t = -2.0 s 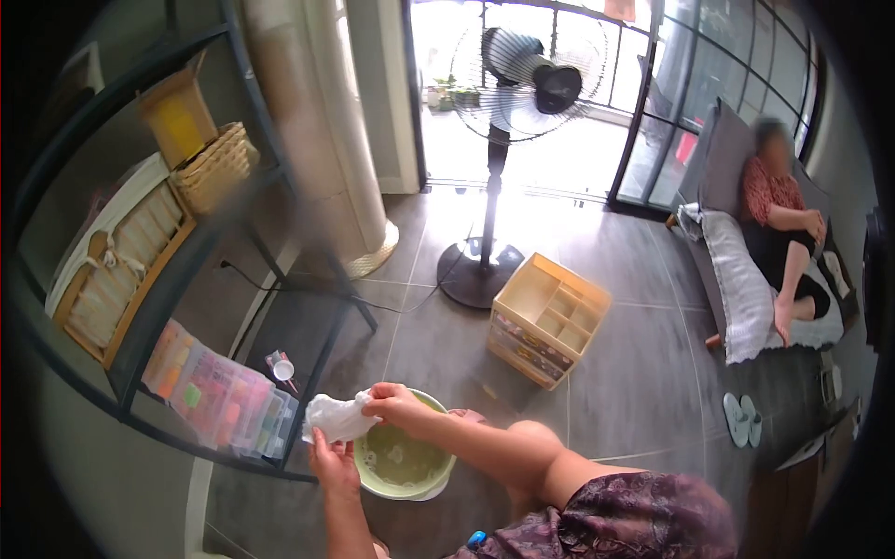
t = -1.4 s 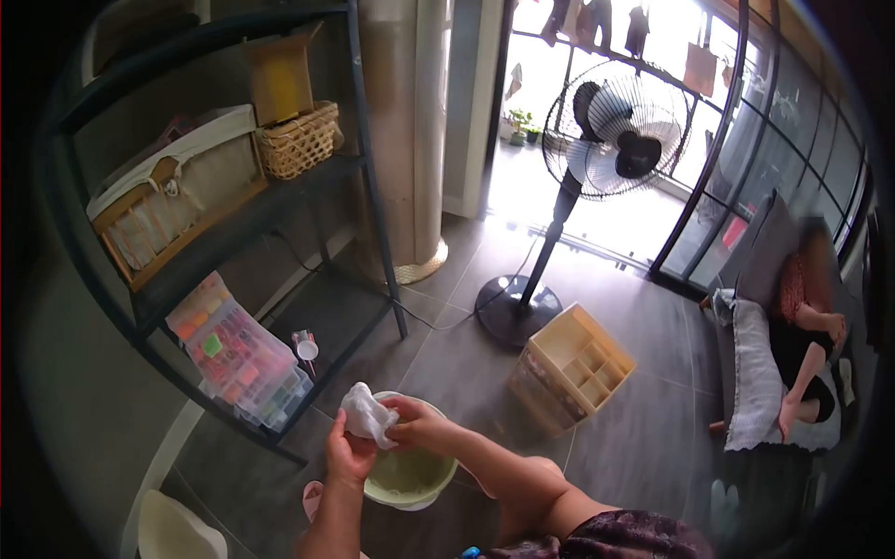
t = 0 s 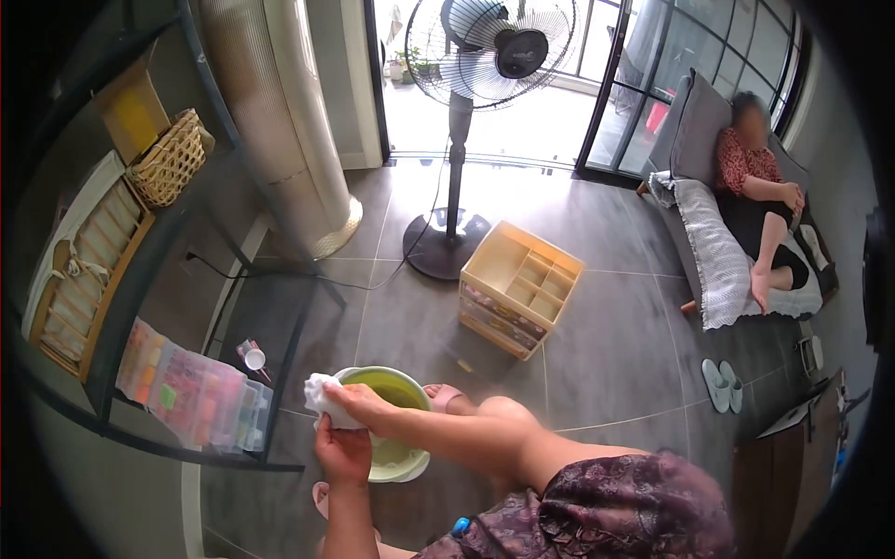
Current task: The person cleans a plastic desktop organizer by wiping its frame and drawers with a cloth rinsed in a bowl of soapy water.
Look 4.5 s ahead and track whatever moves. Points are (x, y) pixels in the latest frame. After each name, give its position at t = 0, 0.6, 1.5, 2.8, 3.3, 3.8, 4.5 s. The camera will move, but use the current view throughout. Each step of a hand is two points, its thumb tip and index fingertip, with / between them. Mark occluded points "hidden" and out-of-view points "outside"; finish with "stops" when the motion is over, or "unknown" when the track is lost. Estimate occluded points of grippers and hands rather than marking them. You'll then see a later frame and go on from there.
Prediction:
white cloth: (327, 400) (319, 461) (324, 424) (312, 416) (311, 421) (336, 417) (347, 428)
left hand: (322, 416)/(333, 397) (318, 429)/(335, 417) unknown
right hand: (327, 383)/(322, 400) (326, 482)/(307, 469) (317, 453)/(311, 415) (335, 340)/(297, 364) (340, 332)/(296, 366) (323, 372)/(303, 385) (314, 389)/(309, 388)

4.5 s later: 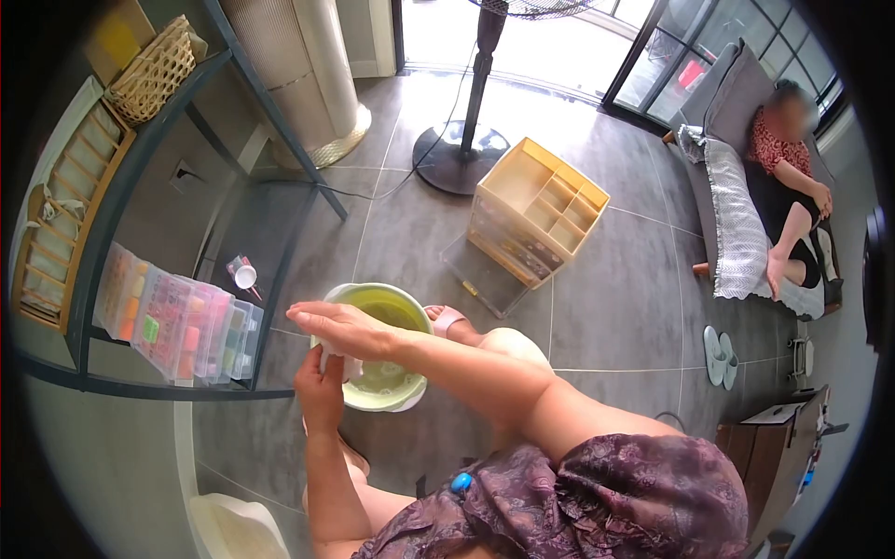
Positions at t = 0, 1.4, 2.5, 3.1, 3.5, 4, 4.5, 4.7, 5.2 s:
white cloth: (340, 359) (306, 362) (302, 357) (321, 337) (337, 340) (406, 249) (480, 261) (566, 324) (533, 304)
left hand: (335, 350)/(336, 345) (330, 354)/(318, 335) (293, 351)/(316, 363) (267, 348)/(290, 334) (297, 353)/(310, 325) (271, 357)/(289, 340) (296, 348)/(310, 336) (294, 350)/(309, 339) (324, 360)/(338, 354)
right hand: (302, 315)/(297, 312) (312, 372)/(318, 369) (310, 341)/(303, 357) (328, 331)/(319, 332) (335, 334)/(331, 340) (392, 221)/(364, 226) (485, 252)/(477, 252) (562, 308)/(560, 310) (535, 308)/(536, 300)

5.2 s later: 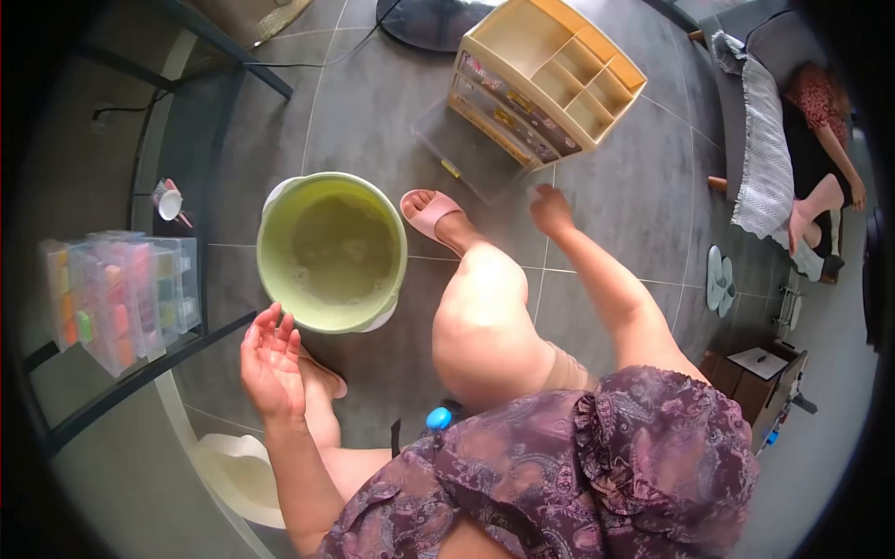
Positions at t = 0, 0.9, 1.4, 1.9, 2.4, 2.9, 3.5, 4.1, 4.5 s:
white cloth: (534, 194) (497, 192) (478, 191) (482, 196) (502, 177) (491, 175) (495, 174) (486, 178) (528, 220)
left hand: (253, 327)/(270, 310) (465, 179)/(470, 190) (463, 178)/(475, 191) (465, 179)/(475, 191) (465, 182)/(474, 191) (465, 182)/(473, 191) (466, 179)/(472, 190) (473, 182)/(473, 189) (472, 183)/(475, 193)
right hand: (536, 200)/(538, 190) (514, 175)/(515, 169) (492, 201)/(489, 197) (486, 194)/(485, 195) (485, 168)/(486, 174) (500, 163)/(502, 164) (504, 192)/(500, 198) (488, 174)/(492, 168) (532, 211)/(531, 211)

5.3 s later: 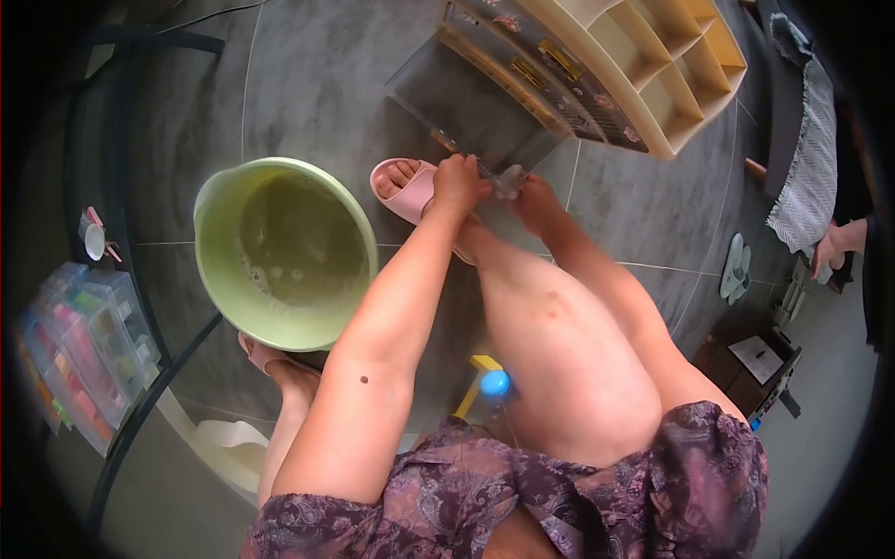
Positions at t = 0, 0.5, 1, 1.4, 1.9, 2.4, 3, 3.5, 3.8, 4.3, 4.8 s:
white cloth: (509, 182) (526, 190) (516, 194) (506, 188) (510, 178) (516, 184) (501, 135) (483, 162) (490, 166) (500, 174) (498, 177)
right hand: (511, 183)/(507, 177) (534, 183)/(526, 180) (519, 186)/(512, 179) (510, 186)/(501, 183) (506, 191)/(505, 180) (521, 187)/(513, 187) (509, 134)/(499, 130) (496, 170)/(488, 169) (499, 181)/(497, 168) (506, 179)/(505, 177) (508, 181)/(504, 176)

